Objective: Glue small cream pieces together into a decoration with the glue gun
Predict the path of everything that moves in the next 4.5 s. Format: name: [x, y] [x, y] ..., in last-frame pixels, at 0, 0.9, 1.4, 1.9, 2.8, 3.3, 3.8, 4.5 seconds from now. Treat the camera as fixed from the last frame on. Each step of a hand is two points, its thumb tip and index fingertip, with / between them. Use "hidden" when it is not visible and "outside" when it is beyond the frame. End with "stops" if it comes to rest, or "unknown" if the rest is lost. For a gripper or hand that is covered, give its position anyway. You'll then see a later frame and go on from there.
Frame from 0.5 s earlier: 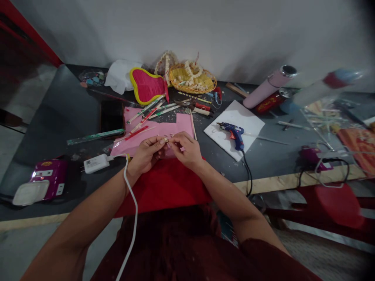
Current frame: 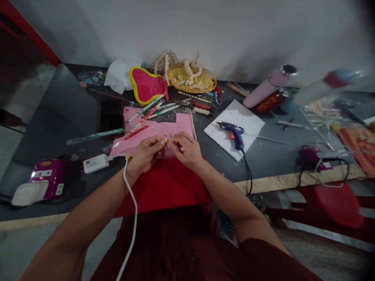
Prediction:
small cream decoration: [166, 140] [165, 138] [167, 141] [168, 142] [168, 144] [167, 145] [168, 149] [170, 146]
left hand: [166, 142]/[167, 145] [164, 141]/[165, 142] [167, 143]/[168, 144] [168, 145]/[169, 145] stops

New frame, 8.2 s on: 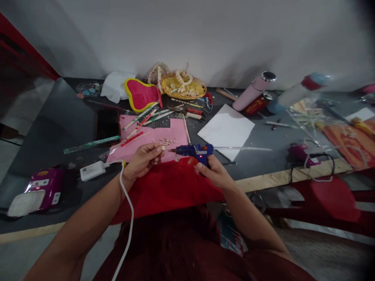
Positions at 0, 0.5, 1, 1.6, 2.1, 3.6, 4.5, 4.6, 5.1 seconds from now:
small cream decoration: [163, 148] [158, 143] [157, 141] [159, 143] [161, 144] [161, 148] stops
left hand: [163, 149]/[163, 152] [157, 145]/[157, 147] [156, 144]/[157, 147] [158, 145]/[159, 147] [162, 148]/[162, 145] [163, 150]/[165, 149] [163, 152]/[163, 154] [162, 151]/[163, 154] [162, 149]/[162, 152]

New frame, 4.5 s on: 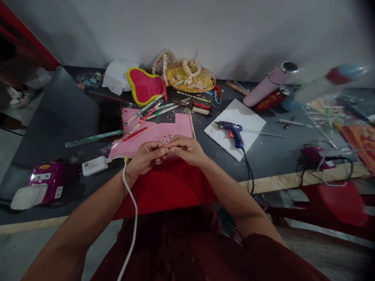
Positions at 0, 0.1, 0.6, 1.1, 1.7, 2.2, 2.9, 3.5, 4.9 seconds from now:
right hand: [171, 150]/[166, 148] [171, 151]/[165, 147] [170, 150]/[166, 145] [169, 150]/[166, 145] [168, 152]/[164, 147] [165, 155]/[163, 145] [166, 151]/[162, 147] stops

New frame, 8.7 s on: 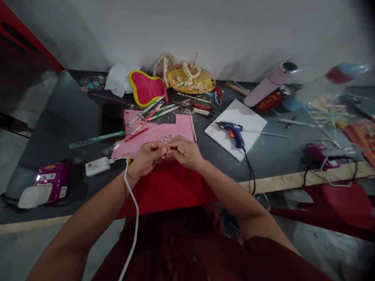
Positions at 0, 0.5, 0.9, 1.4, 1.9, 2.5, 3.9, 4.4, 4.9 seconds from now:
small cream decoration: [166, 148] [167, 148] [168, 148] [168, 150] [168, 147] [169, 148] [165, 144] [163, 141] [154, 135]
left hand: [167, 149]/[165, 153] [166, 149]/[164, 154] [166, 149]/[166, 153] [167, 151]/[167, 153] [167, 149]/[166, 150] [167, 149]/[166, 150] [165, 146]/[167, 145] [162, 143]/[163, 140] [155, 139]/[154, 133]

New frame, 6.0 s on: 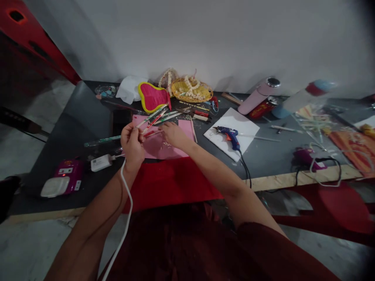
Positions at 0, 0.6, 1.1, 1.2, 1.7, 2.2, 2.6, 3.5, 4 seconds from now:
small cream decoration: [136, 128] hidden hidden hidden hidden hidden [172, 142] hidden hidden
thin wooden stick: [193, 130] [193, 130] [193, 130] [193, 130] [193, 130] [193, 130] [193, 130] [190, 123] [155, 141]
left hand: [138, 128]/[136, 126] [166, 142]/[168, 138] [163, 140]/[165, 133] [162, 139]/[164, 132] [161, 139]/[165, 132] [165, 143]/[170, 136] [169, 145]/[172, 140] [160, 138]/[164, 132] [172, 148]/[177, 145]
right hand: [164, 135]/[159, 133] [173, 136]/[171, 136] [185, 140]/[180, 139] [184, 142]/[178, 140] [172, 147]/[167, 146] [179, 137]/[176, 136] [175, 142]/[173, 141] [195, 137]/[195, 142] [181, 145]/[178, 148]

